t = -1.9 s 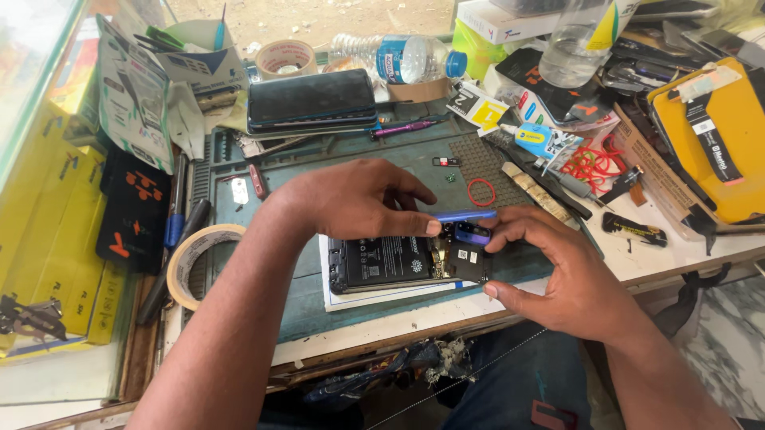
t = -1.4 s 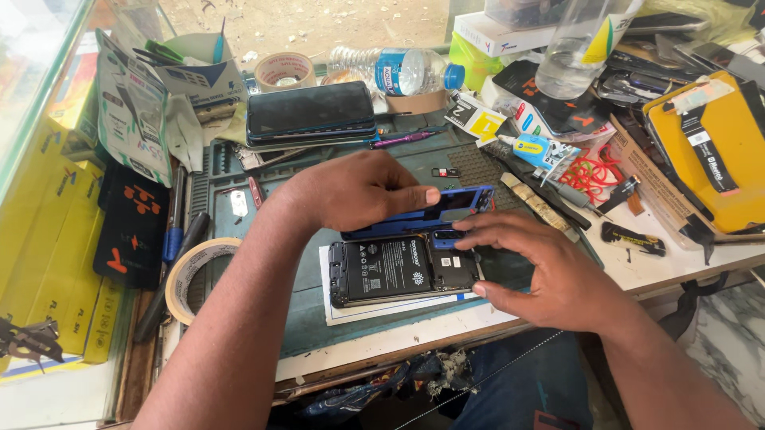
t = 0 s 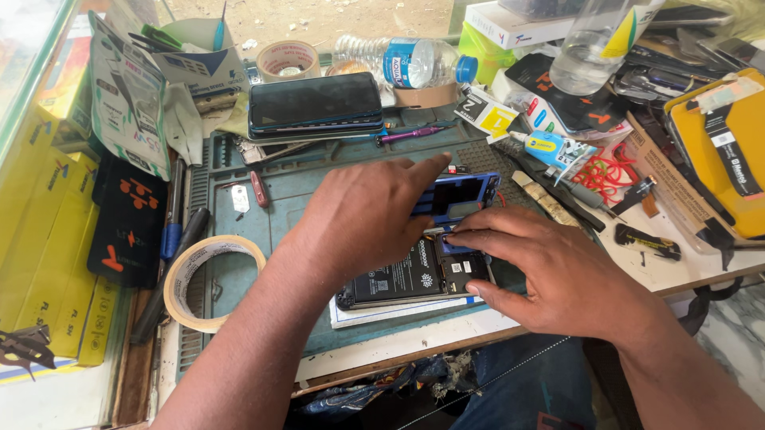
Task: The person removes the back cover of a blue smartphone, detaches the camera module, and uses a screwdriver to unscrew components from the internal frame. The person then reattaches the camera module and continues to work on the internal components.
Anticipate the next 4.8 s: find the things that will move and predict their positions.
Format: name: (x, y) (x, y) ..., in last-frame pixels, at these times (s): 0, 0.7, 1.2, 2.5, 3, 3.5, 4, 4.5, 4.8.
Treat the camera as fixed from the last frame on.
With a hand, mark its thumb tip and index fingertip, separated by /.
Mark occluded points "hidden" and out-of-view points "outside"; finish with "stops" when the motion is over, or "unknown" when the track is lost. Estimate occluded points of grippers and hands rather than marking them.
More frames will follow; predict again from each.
blue phone back cover: (433, 201) (416, 196) (398, 197) (386, 204) stops
left hand: (420, 219)/(441, 154) (399, 186)/(425, 156) (374, 182)/(395, 156) (389, 271)/(398, 226) (432, 343)/(415, 279) (428, 334)/(413, 272) (431, 333)/(416, 273) (429, 333)/(423, 279) (430, 333)/(427, 277)
right hand: (472, 290)/(456, 242) (466, 301)/(446, 239) (456, 303)/(434, 238) (456, 290)/(430, 235) (455, 295)/(419, 238) (458, 293)/(425, 233) (450, 289)/(419, 234) (458, 243)/(437, 229) (451, 244)/(447, 232)

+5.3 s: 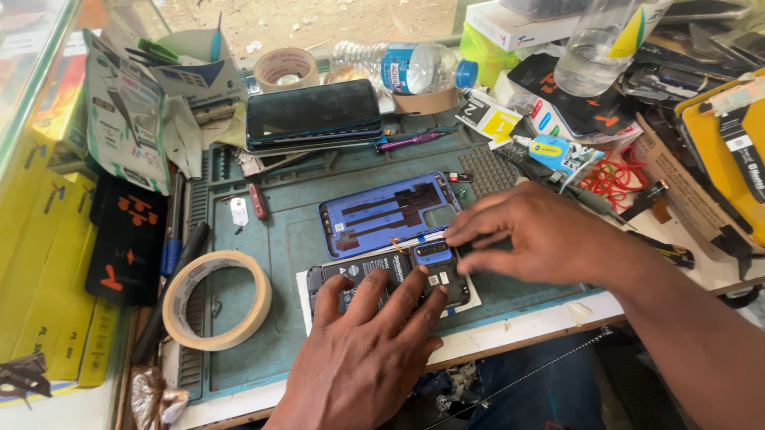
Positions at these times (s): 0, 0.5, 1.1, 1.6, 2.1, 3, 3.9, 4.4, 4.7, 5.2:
left hand: (430, 348)/(436, 291) (431, 351)/(437, 294) (433, 353)/(436, 293) (439, 349)/(436, 289) (441, 357)/(440, 289) (461, 379)/(440, 292) (444, 374)/(437, 292) (447, 375)/(440, 292) (460, 383)/(436, 280) (447, 316)/(439, 283)
right hand: (462, 268)/(445, 243) (451, 276)/(440, 242) (449, 262)/(439, 248) (490, 260)/(467, 242) (494, 310)/(472, 292) (473, 258)/(467, 235) (473, 259)/(456, 250) (464, 261)/(449, 252) (471, 233)/(456, 222) (461, 232)/(453, 224)

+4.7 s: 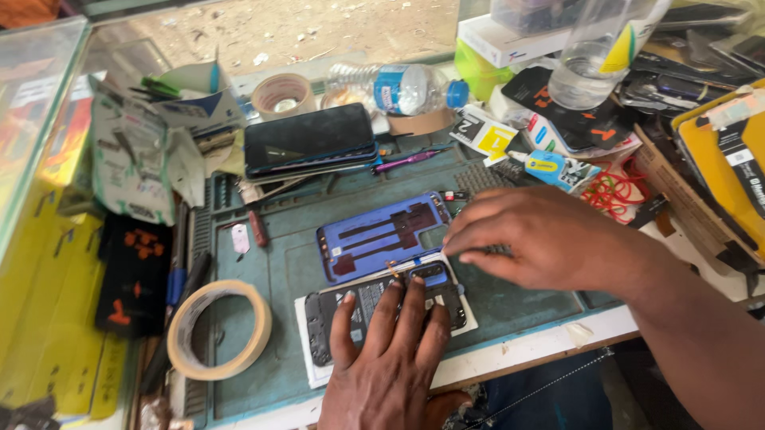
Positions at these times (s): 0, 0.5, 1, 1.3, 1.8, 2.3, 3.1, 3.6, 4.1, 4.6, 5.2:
grey precision screwdriver: (599, 222) (599, 222) (599, 222) (599, 222) (599, 222) (599, 222) (625, 206) (641, 197) (666, 186) (549, 135) (489, 156)
blue and yellow glue tube: (558, 171) (558, 171) (558, 171) (558, 171) (558, 171) (558, 171) (589, 176) (607, 190) stops
left hand: (463, 407)/(436, 304) (449, 339)/(439, 307) (450, 319)/(449, 301) (444, 319)/(445, 300) (431, 326)/(437, 294) (460, 391)/(450, 288) (474, 391)/(454, 293) (472, 393)/(453, 297) (470, 396)/(455, 294) (460, 399)/(454, 293) (474, 379)/(449, 295)
right hand: (469, 260)/(454, 248) (459, 258)/(451, 249) (458, 267)/(462, 258) (450, 267)/(453, 260) (545, 181)/(539, 167) (616, 182)/(616, 172) (640, 229)/(630, 197) (669, 214)/(661, 202) (651, 203)/(683, 182) (533, 165)/(534, 141) (474, 180)/(486, 113)

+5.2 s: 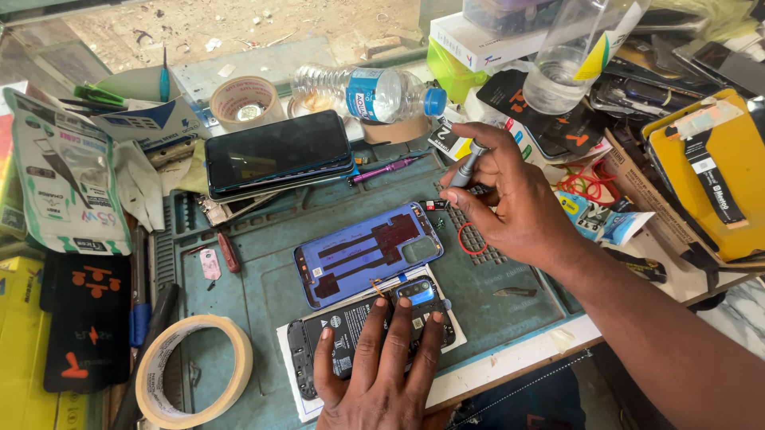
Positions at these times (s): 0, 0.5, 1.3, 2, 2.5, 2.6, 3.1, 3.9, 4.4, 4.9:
grey precision screwdriver: (464, 171) (459, 174) (472, 171) (446, 198) (477, 173) (473, 180) (461, 192) (494, 273) (464, 225) (457, 225)
left hand: (460, 398)/(430, 316) (459, 395)/(429, 315) (450, 389)/(431, 317) (455, 405)/(431, 318) (456, 407)/(432, 318) (456, 403)/(433, 315) (454, 392)/(431, 317) (448, 410)/(428, 314) (443, 411)/(429, 314) (429, 339)/(423, 321)
right hand: (449, 195)/(460, 127) (447, 202)/(454, 133) (467, 198)/(473, 129) (447, 221)/(439, 155) (465, 208)/(470, 134) (461, 211)/(465, 137) (450, 219)/(452, 157) (492, 292)/(502, 214) (455, 242)/(463, 178) (454, 244)/(454, 177)

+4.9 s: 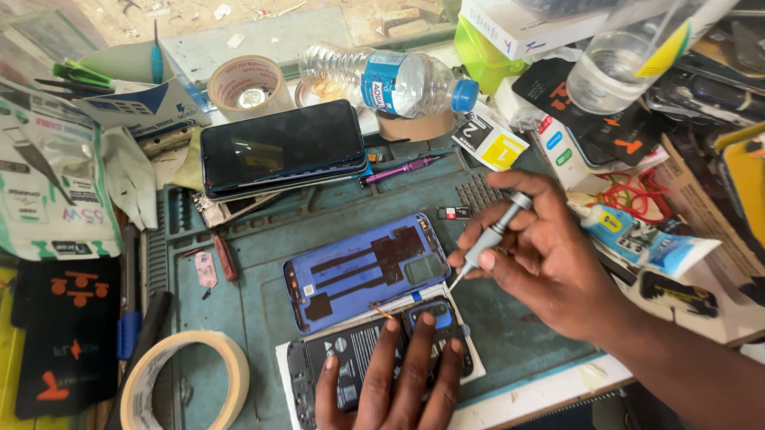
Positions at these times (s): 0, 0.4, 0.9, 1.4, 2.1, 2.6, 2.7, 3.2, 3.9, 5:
grey precision screwdriver: (490, 238) (478, 236) (478, 234) (481, 235) (483, 241) (490, 249) (487, 259) (482, 266) (477, 267) (471, 264)
left hand: (448, 360)/(443, 341) (452, 376)/(442, 347) (452, 376)/(443, 344) (451, 373)/(444, 345) (451, 362)/(443, 336) (449, 367)/(442, 336) (451, 361)/(442, 334) (453, 362)/(444, 335) stops
right hand: (484, 259)/(490, 182) (475, 258)/(478, 185) (473, 258)/(475, 190) (475, 261)/(481, 189) (479, 270)/(487, 196) (480, 274)/(509, 204) (478, 284)/(498, 219) (474, 293)/(477, 227) (467, 292)/(474, 226) (460, 293)/(465, 226)

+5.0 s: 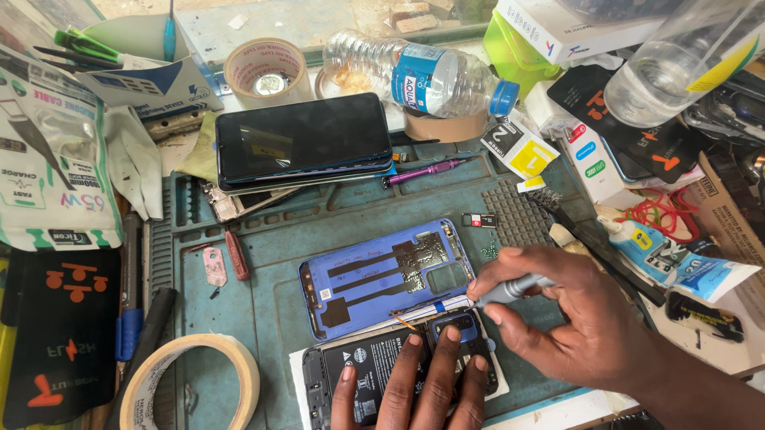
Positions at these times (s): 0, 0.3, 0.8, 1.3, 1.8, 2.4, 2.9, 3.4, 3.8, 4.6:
grey precision screwdriver: (509, 290) (494, 304) (492, 298) (499, 295) (490, 300) (492, 299) (500, 294) (491, 303) (589, 222) (545, 243)
left hand: (477, 392)/(470, 360) (472, 383)/(468, 358) (469, 378)/(468, 357) (469, 382)/(468, 356) (468, 387)/(467, 356) (469, 386)/(465, 356) (464, 397)/(465, 357) (467, 407)/(467, 358) stops
right hand: (492, 318)/(509, 251) (494, 327)/(490, 261) (491, 326)/(486, 262) (478, 320)/(475, 261) (484, 321)/(489, 256) (475, 328)/(474, 258) (485, 316)/(486, 254) (484, 319)/(483, 266) (569, 241)/(625, 159) (525, 269)/(547, 195)

